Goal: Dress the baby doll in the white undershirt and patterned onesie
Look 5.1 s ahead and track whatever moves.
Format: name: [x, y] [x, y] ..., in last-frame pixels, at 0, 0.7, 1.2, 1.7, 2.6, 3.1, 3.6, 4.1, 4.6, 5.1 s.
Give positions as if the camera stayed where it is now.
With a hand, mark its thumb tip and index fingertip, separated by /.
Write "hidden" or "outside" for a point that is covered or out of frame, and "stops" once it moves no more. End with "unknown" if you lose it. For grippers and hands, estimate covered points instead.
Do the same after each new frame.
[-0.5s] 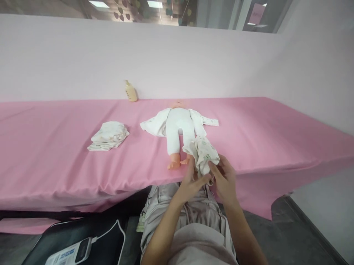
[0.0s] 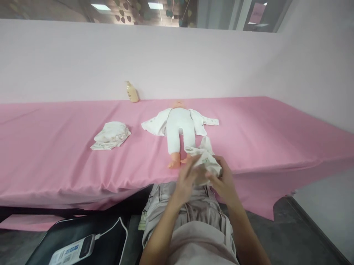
white patterned baby pants: [205, 157] [225, 163] [192, 112] [197, 135] [182, 149] [184, 149] [187, 148] [188, 146] [190, 144] [185, 141]
left hand: [200, 169]/[202, 156] [177, 144]/[188, 135] [152, 72]/[162, 62] [159, 96]/[162, 95] [180, 125]/[176, 132] [184, 131]/[182, 130] unknown
right hand: [207, 172]/[209, 160] [271, 144]/[281, 143] [233, 62]/[223, 71] [252, 61]/[242, 64] [184, 128]/[184, 128] [183, 124]/[185, 125] [185, 127]/[184, 122] [186, 125]/[185, 119] [184, 126]/[183, 125] [183, 129]/[183, 124]

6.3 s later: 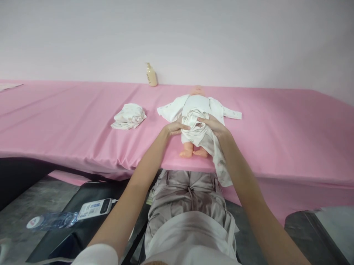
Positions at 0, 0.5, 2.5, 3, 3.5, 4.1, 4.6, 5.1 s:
white patterned baby pants: [200, 132] [201, 132] [205, 135] [202, 135] [197, 143] [199, 145] [199, 141] [198, 138]
left hand: [191, 128]/[197, 117] [189, 111]/[193, 113] [199, 116]/[195, 101] unknown
right hand: [196, 119]/[195, 115] [196, 121]/[197, 114] [191, 104]/[186, 99] [196, 110]/[199, 109] [186, 128]/[184, 122] [196, 128]/[191, 118] [202, 128]/[198, 121] [198, 126]/[196, 124]

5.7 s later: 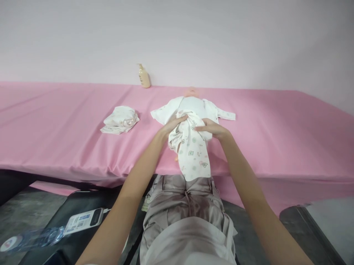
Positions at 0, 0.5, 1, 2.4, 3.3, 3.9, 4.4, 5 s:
white patterned baby pants: [191, 140] [191, 137] [191, 134] [188, 132] stops
left hand: [190, 116]/[192, 118] [189, 127]/[192, 117] [191, 121]/[193, 115] [189, 122]/[193, 119] [188, 116]/[193, 121] [190, 135]/[196, 125] [187, 128]/[180, 129] [190, 123]/[180, 128]
right hand: [193, 129]/[191, 126] [194, 121]/[193, 121] [195, 120]/[193, 115] [192, 123]/[190, 119] [197, 124]/[192, 123] [194, 122]/[201, 125] [196, 115]/[202, 124] [204, 116]/[200, 115]

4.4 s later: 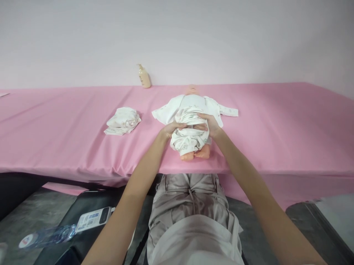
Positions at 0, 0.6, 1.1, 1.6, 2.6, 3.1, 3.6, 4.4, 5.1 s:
white patterned baby pants: [190, 131] [190, 130] [189, 130] [188, 129] [191, 131] [195, 131] [199, 130] [200, 128] [200, 137]
baby doll: [192, 103] [192, 103] [194, 104] [196, 106] [196, 104] [196, 102] [197, 101] [196, 106] [194, 112]
left hand: [188, 126]/[181, 128] [191, 121]/[181, 127] [189, 118]/[179, 125] [192, 123]/[188, 124] [192, 116]/[189, 113] [193, 117]/[188, 110] [198, 123]/[201, 117] [211, 145]/[214, 147] [198, 124]/[199, 123]
right hand: [197, 113]/[203, 122] [206, 114]/[202, 113] [205, 124]/[201, 116] [201, 119]/[208, 105] [201, 119]/[199, 114] [205, 118]/[202, 114] [201, 118]/[202, 117] [212, 112]/[213, 112] [212, 116]/[207, 110]

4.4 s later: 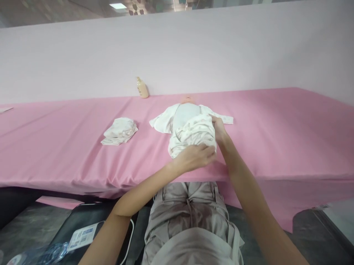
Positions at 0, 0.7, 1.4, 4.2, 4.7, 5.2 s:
white patterned baby pants: [194, 135] [194, 144] [195, 148] [192, 134] [190, 139] [187, 140]
baby doll: [188, 116] [188, 121] [188, 121] [191, 124] [188, 127] [188, 127]
left hand: [205, 153]/[208, 154] [192, 132]/[193, 131] [196, 135]/[193, 137] [175, 115]/[177, 115] [172, 113]/[174, 115] [173, 111]/[173, 114]
right hand: [205, 120]/[206, 119] [205, 123]/[200, 118] [199, 130]/[197, 124] unknown

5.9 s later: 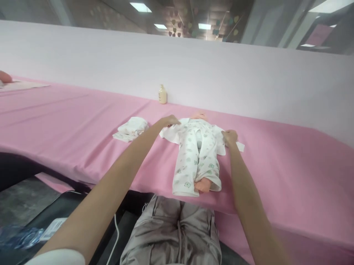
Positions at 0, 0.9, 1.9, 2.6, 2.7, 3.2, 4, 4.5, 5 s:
white long-sleeved baby undershirt: [176, 131] [193, 122] [194, 115] [196, 111] [196, 111] [196, 112] [196, 115] [196, 114] [197, 111]
left hand: [180, 123]/[178, 121] [198, 118]/[201, 120] [200, 118]/[203, 114] [197, 117]/[199, 114] [196, 117]/[199, 114] [198, 114]/[199, 113] [196, 119]/[199, 115] [197, 118]/[200, 116] [201, 119]/[203, 121]

